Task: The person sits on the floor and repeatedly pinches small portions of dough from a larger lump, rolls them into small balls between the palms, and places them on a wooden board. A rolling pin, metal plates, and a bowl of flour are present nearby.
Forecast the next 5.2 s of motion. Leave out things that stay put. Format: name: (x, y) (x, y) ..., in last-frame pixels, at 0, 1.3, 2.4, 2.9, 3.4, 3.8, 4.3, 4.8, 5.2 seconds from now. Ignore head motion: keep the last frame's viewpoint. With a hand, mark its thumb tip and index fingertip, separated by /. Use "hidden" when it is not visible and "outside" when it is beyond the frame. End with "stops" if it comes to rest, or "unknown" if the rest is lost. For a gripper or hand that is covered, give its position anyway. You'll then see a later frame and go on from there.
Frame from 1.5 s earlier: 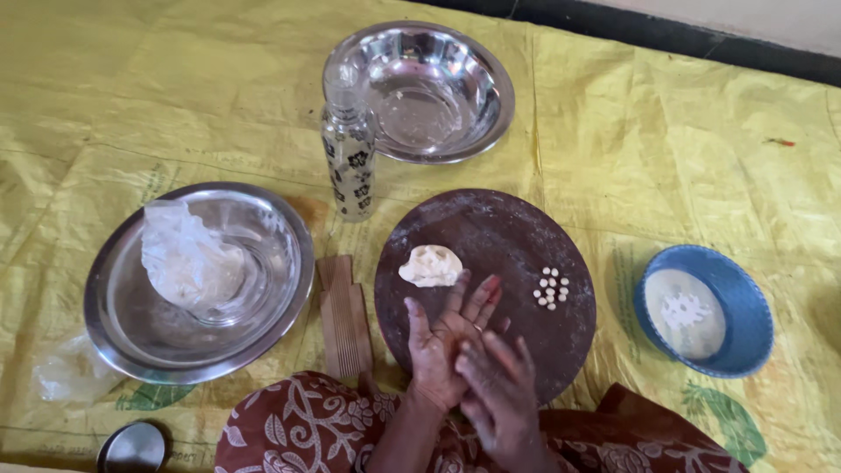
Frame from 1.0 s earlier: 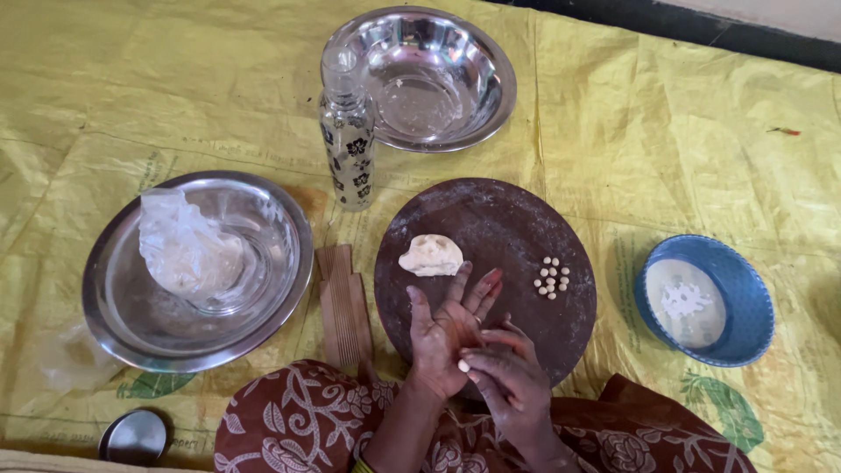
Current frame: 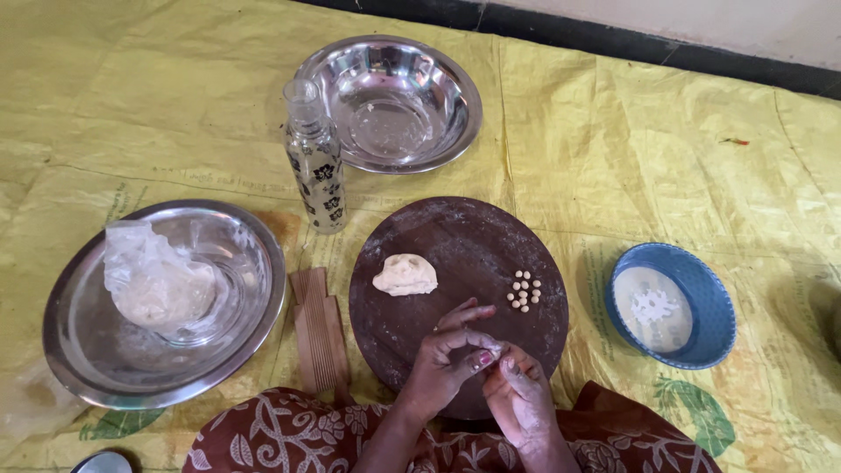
small dough ball: (497, 357) (471, 364) hidden (443, 370) hidden hidden hidden hidden hidden
small dough ball: hidden hidden hidden hidden hidden hidden hidden (476, 329) (493, 333)
left hand: (495, 359)/(498, 346) (446, 322)/(453, 315) (380, 313)/(449, 303) (380, 309)/(435, 298) (410, 315)/(415, 313) (439, 314)/(433, 305) (439, 298)/(440, 286) (447, 297)/(447, 287) (476, 335)/(477, 323)
right hand: (509, 361)/(501, 359) (472, 368)/(471, 350) (459, 380)/(437, 361) (446, 372)/(445, 357) (520, 293)/(513, 288) (449, 288)/(453, 275) (449, 294)/(447, 280) (485, 336)/(479, 327) (503, 342)/(497, 328)

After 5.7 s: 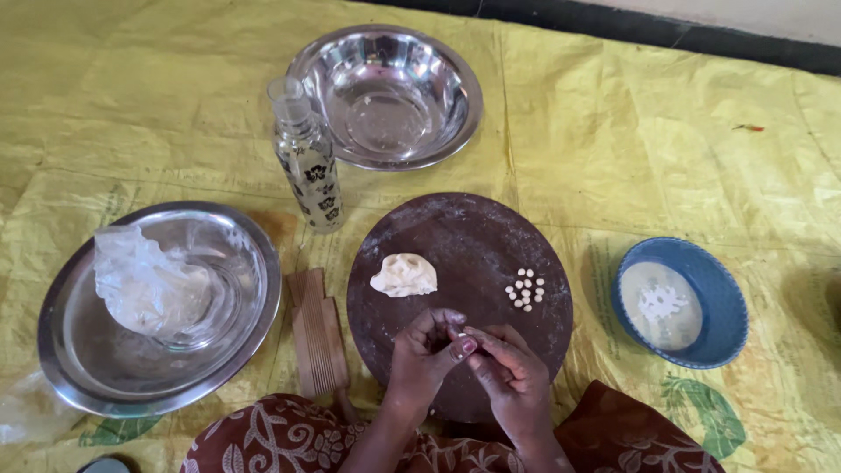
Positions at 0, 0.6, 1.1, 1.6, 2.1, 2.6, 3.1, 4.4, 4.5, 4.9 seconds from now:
small dough ball: (463, 336) (498, 349) (491, 346) (482, 350) (481, 355) hidden hidden hidden hidden hidden
small dough ball: hidden hidden hidden hidden (446, 311) (429, 286) (427, 300) hidden hidden (393, 289)
left hand: (471, 344)/(465, 324) (486, 362)/(479, 328) (482, 352)/(483, 334) (479, 350)/(484, 341) (433, 329)/(454, 312) (367, 319)/(429, 286) (365, 317)/(422, 294) (341, 328)/(394, 299) (340, 324)/(398, 295) (340, 321)/(399, 280)
right hand: (471, 359)/(472, 338) (512, 350)/(506, 346) (509, 348)/(505, 337) (497, 354)/(505, 341) (491, 367)/(486, 346) (426, 420)/(419, 363) (434, 435)/(425, 341) (429, 403)/(418, 382) (442, 393)/(436, 384) (529, 277)/(533, 269)

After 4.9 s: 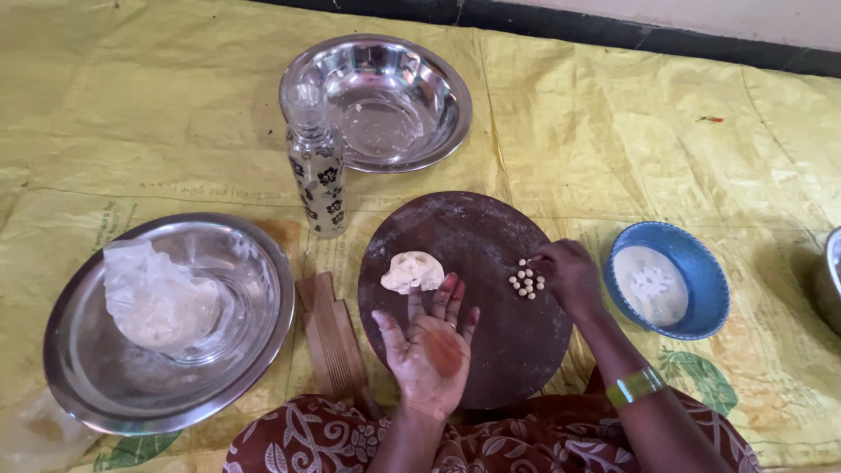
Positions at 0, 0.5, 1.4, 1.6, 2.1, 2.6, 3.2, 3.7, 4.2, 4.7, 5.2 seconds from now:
small dough ball: (415, 282) (439, 287) (512, 313) hidden hidden hidden hidden hidden hidden hidden hidden
small dough ball: hidden hidden hidden hidden hidden hidden hidden hidden hidden (480, 309) (533, 341)
left hand: (371, 316)/(417, 274) (424, 296)/(437, 287) (462, 305)/(473, 306) (448, 300)/(463, 305) (438, 302)/(453, 312) (458, 325)/(448, 311) (429, 314)/(415, 296) (442, 301)/(437, 277) (441, 303)/(437, 276) (440, 313)/(437, 279) (531, 349)/(541, 330)
right hand: (535, 262)/(538, 255) (535, 264)/(531, 259) (516, 310)/(503, 314) (484, 337)/(477, 335) (533, 271)/(533, 265) (475, 327)/(472, 318) (447, 286)/(450, 272) (459, 289)/(460, 279) (451, 283)/(452, 277) (483, 308)/(477, 308) (540, 337)/(537, 333)

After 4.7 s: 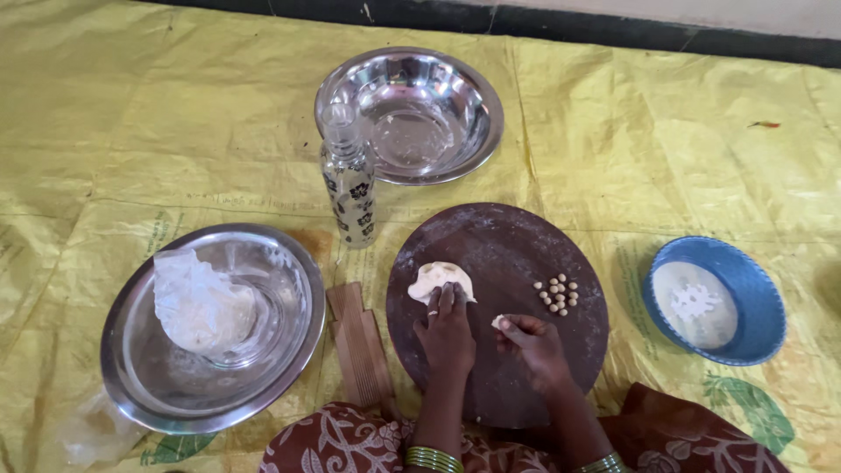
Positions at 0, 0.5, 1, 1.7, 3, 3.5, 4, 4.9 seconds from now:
small dough ball: (499, 322) (551, 357) hidden hidden (521, 313) (524, 308) hidden hidden
left hand: (460, 325)/(457, 290) (548, 365)/(559, 346) (603, 471)/(625, 460) (582, 348)/(587, 335) (462, 289)/(461, 283) (461, 291)/(457, 282) (472, 284)/(525, 281) (420, 284)/(460, 265)
right hand: (503, 321)/(497, 320) (559, 353)/(556, 349) (600, 436)/(587, 431) (588, 316)/(582, 325) (532, 314)/(525, 311) (532, 313)/(525, 301) (527, 368)/(514, 294) (495, 341)/(482, 326)

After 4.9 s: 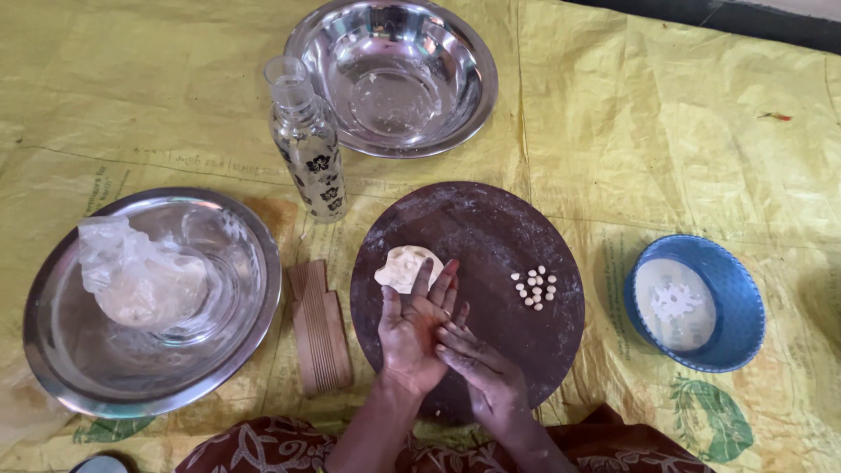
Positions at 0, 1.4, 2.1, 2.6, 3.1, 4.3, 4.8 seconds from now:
small dough ball: hidden hidden (494, 341) (517, 344) (523, 344) (512, 348) (512, 352)
left hand: (382, 289)/(431, 267) (402, 284)/(431, 279) (454, 296)/(471, 292) (514, 362)/(524, 333) (501, 332)/(510, 329) (508, 349)/(518, 339) (509, 352)/(516, 339)
right hand: (457, 362)/(445, 345) (438, 295)/(441, 285) (508, 347)/(499, 334) (525, 350)/(515, 345) (529, 353)/(533, 341) (528, 354)/(519, 355) (524, 355)/(516, 351)

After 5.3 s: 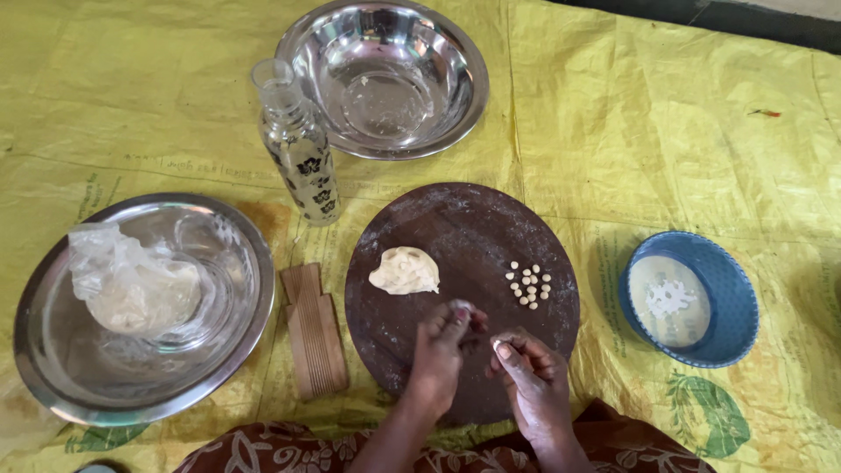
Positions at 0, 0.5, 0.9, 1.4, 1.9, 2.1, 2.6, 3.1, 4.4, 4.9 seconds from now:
left hand: (464, 319)/(477, 322) (386, 313)/(454, 295) (404, 334)/(442, 303) (423, 344)/(450, 304) (382, 307)/(435, 298) (360, 299)/(424, 285) (373, 293)/(406, 284) (378, 295)/(407, 288) (390, 298)/(409, 302) (386, 289)/(415, 283)
right hand: (505, 355)/(499, 349) (443, 427)/(437, 354) (444, 438)/(427, 345) (459, 422)/(448, 332) (453, 389)/(439, 345) (460, 360)/(453, 349) (517, 265)/(530, 263) (534, 309)/(554, 300) (447, 310)/(445, 299) (431, 295)/(432, 285)

